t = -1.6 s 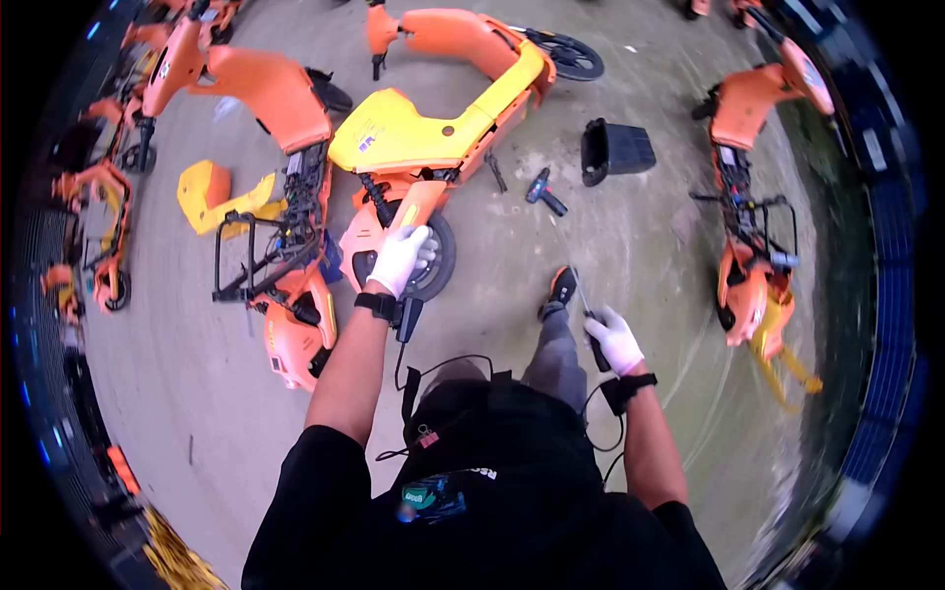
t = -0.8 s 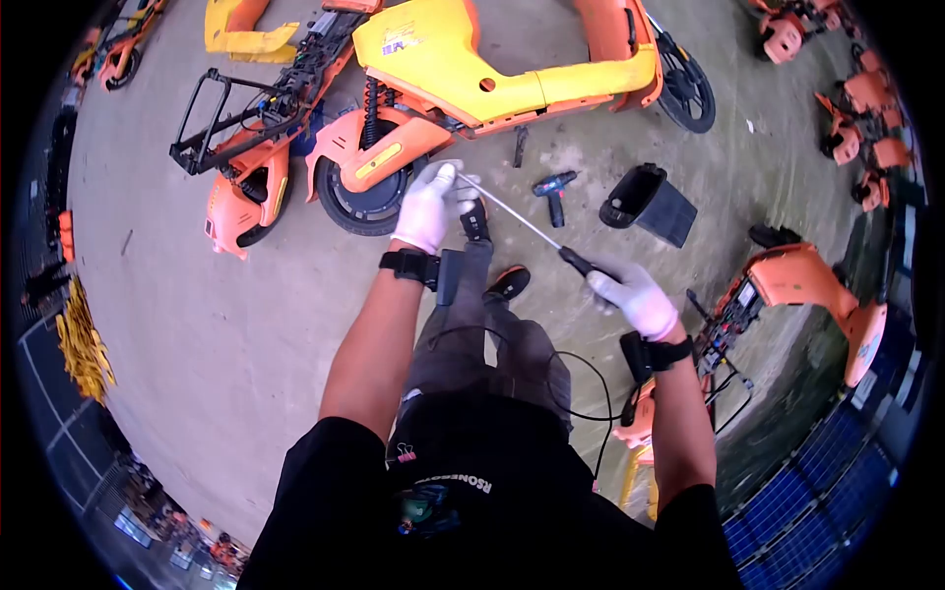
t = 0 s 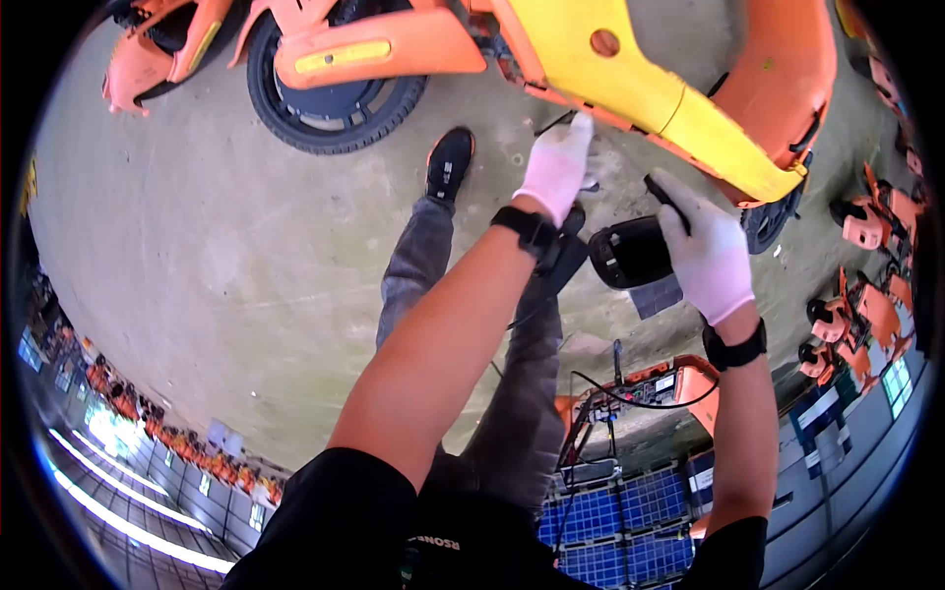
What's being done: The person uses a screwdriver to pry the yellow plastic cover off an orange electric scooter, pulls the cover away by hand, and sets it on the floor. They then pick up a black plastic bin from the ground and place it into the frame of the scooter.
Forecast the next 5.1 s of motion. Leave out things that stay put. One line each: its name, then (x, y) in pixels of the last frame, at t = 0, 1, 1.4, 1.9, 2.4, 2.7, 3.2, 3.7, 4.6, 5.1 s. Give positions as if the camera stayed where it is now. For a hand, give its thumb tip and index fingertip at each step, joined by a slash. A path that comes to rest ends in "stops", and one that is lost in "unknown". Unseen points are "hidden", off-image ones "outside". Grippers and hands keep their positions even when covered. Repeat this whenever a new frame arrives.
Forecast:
long screwdriver with black handle: (647, 180) (619, 142) (567, 130) (580, 149) (612, 159) (593, 128) (604, 119) (593, 121) (580, 134) (562, 137)
yellow plastic scooter cover: (598, 37) (598, 37) (598, 37) (598, 37) (598, 37) (598, 37) (561, 23) (560, 21) (555, 25) (552, 25)
left hand: (587, 112)/(594, 131) (580, 91)/(601, 103) (556, 91)/(578, 105) (562, 98)/(587, 111) (580, 107)/(605, 118) (586, 94)/(601, 108) (604, 70)/(594, 93) (610, 73)/(596, 91) (609, 81)/(600, 97) (605, 78)/(599, 101)
right hand: (668, 204)/(657, 169) (644, 168)/(628, 132) (572, 184)/(578, 137) (586, 204)/(598, 152) (632, 208)/(626, 156) (638, 172)/(621, 126) (651, 156)/(632, 124) (631, 154)/(623, 127) (605, 179)/(613, 149) (581, 176)/(592, 147)

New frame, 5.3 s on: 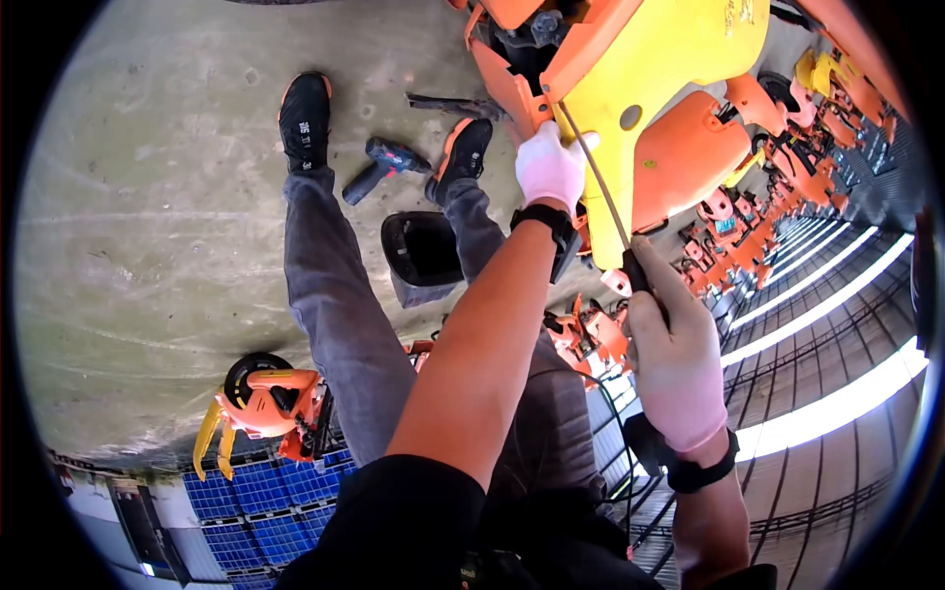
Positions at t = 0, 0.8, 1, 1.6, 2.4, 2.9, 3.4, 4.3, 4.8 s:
long screwdriver with black handle: (619, 227) (607, 223) (601, 176) (629, 169) (630, 230) (646, 223) (670, 147) (633, 127) (646, 169)
yellow plastic scooter cover: (639, 83) (631, 82) (630, 83) (629, 85) (626, 81) (625, 79) (621, 71) stops
left hand: (594, 137)/(563, 142) (585, 138)/(559, 142) (587, 135)/(562, 137) (587, 138)/(558, 139) (584, 126)/(556, 127) (581, 121)/(561, 124) stops
right hand: (649, 296)/(640, 254) (623, 289)/(617, 248) (621, 229)/(616, 197) (661, 203)/(651, 224) (660, 283)/(647, 251) (673, 264)/(657, 229) (715, 179)/(697, 161) (666, 161)/(659, 137) (664, 195)/(656, 165)

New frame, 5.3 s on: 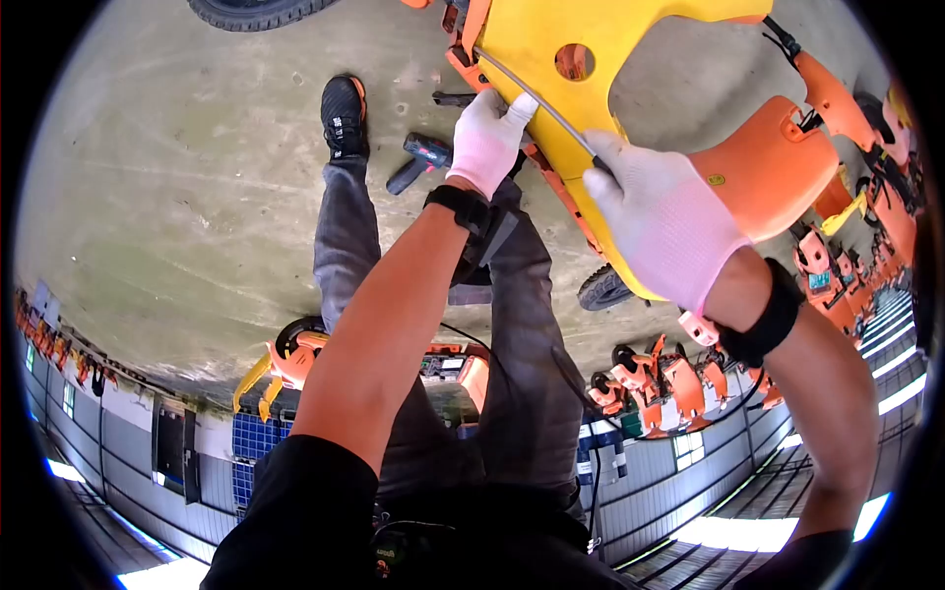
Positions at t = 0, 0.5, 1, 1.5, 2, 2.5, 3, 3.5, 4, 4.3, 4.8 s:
long screwdriver with black handle: (576, 136) (561, 135) (436, 44) (361, 7) (524, 56) (605, 131) (229, 68) (340, 37) (464, 31) (515, 98) (470, 114)
yellow plastic scooter cover: (569, 32) (580, 29) (568, 111) (559, 58) (581, 16) (585, 20) (551, 46) outside (598, 8) (594, 19) (591, 16)
left hand: (537, 91)/(526, 101) (543, 99)/(526, 101) (557, 101)/(528, 95) (558, 118)/(529, 116) (549, 115)/(521, 110) (549, 111)/(526, 105) (552, 111)/(519, 107) (558, 109)/(527, 106) (555, 126)/(530, 121) (551, 124)/(534, 118) (561, 141)/(551, 138)
right hand: (603, 170)/(596, 156) (634, 230)/(609, 167) (231, 12)/(252, 1) (246, 1)/outside (618, 170)/(716, 82) (673, 213)/(680, 173) (199, 95)/(258, 74) (255, 93)/(256, 81) outside (639, 194)/(650, 135) (572, 207)/(566, 155)

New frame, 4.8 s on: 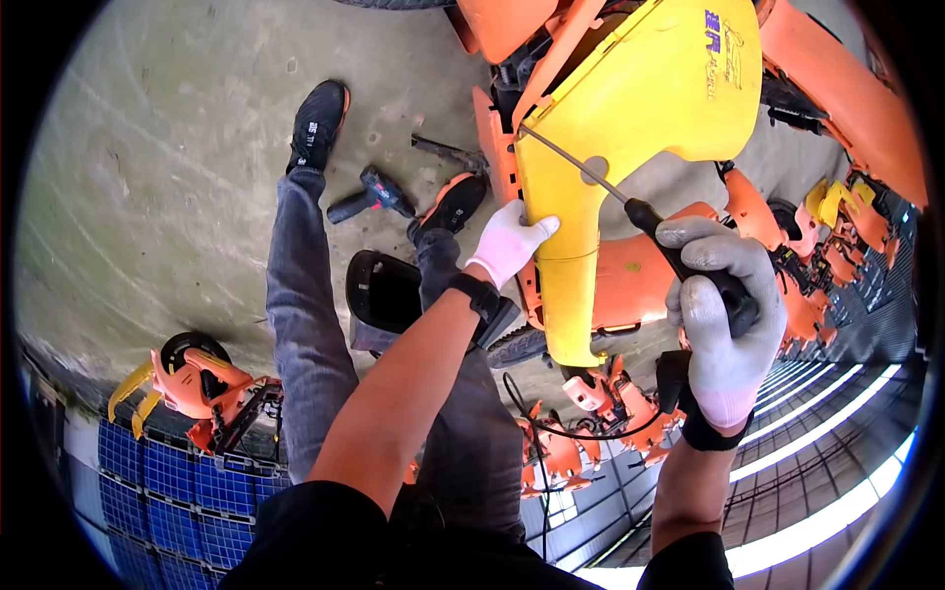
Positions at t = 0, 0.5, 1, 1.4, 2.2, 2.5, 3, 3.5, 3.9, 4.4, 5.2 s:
long screwdriver with black handle: (628, 204) (646, 180) (516, 216) (498, 226) (404, 153) (489, 11) (625, 242) (595, 237) (442, 215) (575, 244) (582, 220)
yellow plastic scooter cover: (613, 125) (611, 126) (613, 125) (609, 127) (615, 138) (585, 157) (603, 131) (599, 131) (601, 129) (601, 132) (593, 132)
right hand: (689, 282)/(693, 254) (668, 252)/(667, 233) (458, 319)/(465, 309) (433, 337)/(439, 322) (288, 188)/(295, 178) (463, 18)/outside (654, 394)/(658, 363) (599, 354)/(624, 329) (345, 316)/(341, 310) (566, 348)/(582, 340) (660, 245)/(650, 236)

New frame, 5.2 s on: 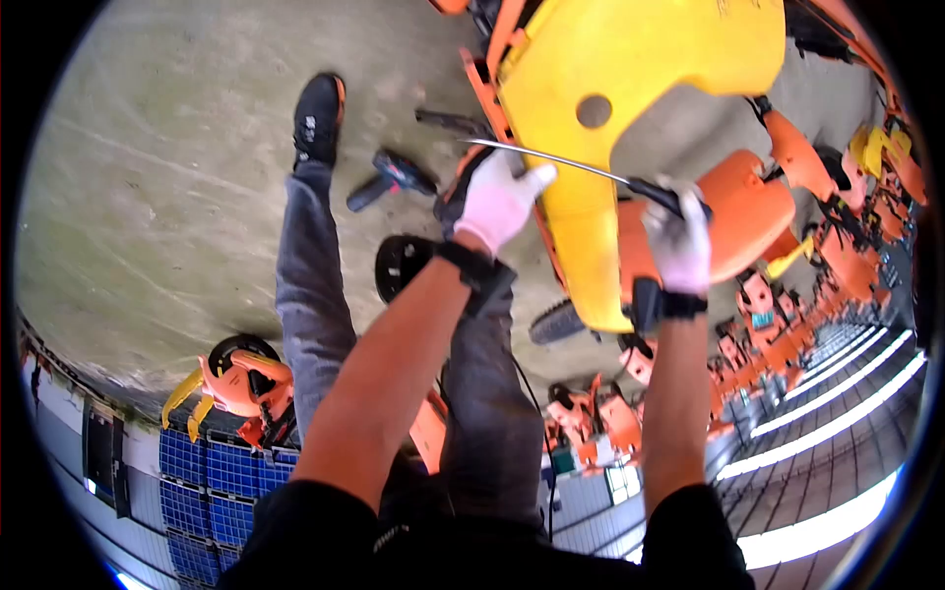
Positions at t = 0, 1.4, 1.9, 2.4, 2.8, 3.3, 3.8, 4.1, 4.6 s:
long screwdriver with black handle: (598, 173) (565, 202) (471, 162) (573, 170) (613, 155) (609, 189) (433, 185) (502, 204) (600, 149)
left hand: (547, 169)/(539, 151) (565, 166)/(584, 183) (489, 130)/(510, 145) (590, 163)/(596, 198) (635, 150)/(643, 182) (611, 176)/(618, 203) (442, 179)/(420, 213) (516, 202)/(499, 222) (618, 139)/(621, 167)
right hand: (694, 193)/(681, 184) (614, 285)/(616, 225) (430, 196)/(458, 176) (612, 238)/(612, 212) (679, 199)/(656, 183) (670, 255)/(642, 215) (362, 286)/(440, 222) (495, 293)/(522, 218) (652, 185)/(653, 177)

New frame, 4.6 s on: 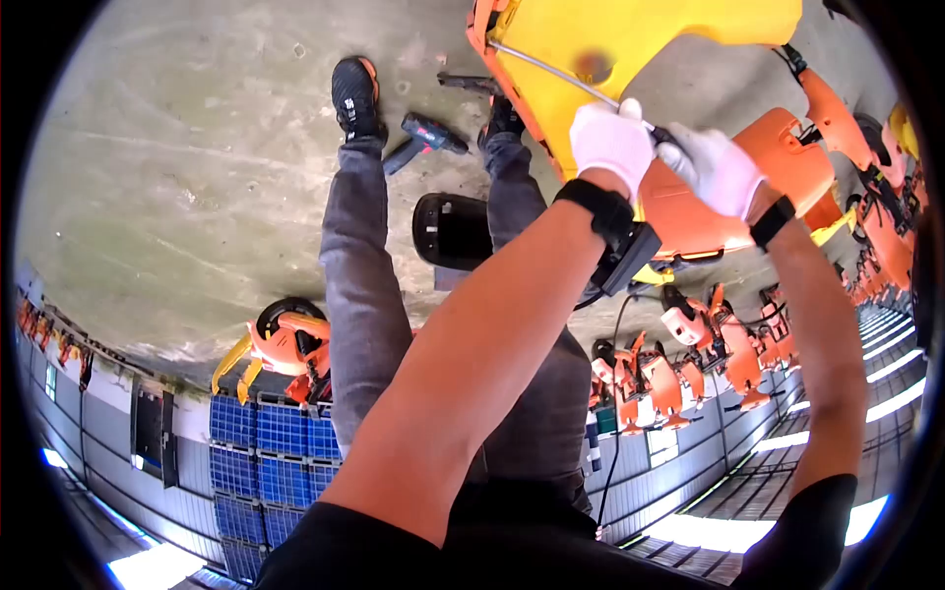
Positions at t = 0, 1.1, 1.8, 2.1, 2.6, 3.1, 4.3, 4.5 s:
long screwdriver with black handle: (613, 105) (583, 145) (484, 176) (406, 195) (365, 150) (517, 203) (410, 108) (396, 82)
left hand: (631, 94)/(638, 123) (374, 126)/(410, 141) (433, 141)/(476, 168) (379, 174)/(398, 218) (298, 236)/(301, 234) (546, 392)/(565, 333) (312, 172)/(310, 179) (294, 97)/(302, 119)
right hand: (666, 142)/(669, 133) (624, 171)/(639, 195) (490, 223)/(491, 226) (394, 193)/(368, 212) (357, 125)/(328, 145) (517, 153)/(507, 165) (378, 111)/(431, 92) (357, 86)/(403, 56)

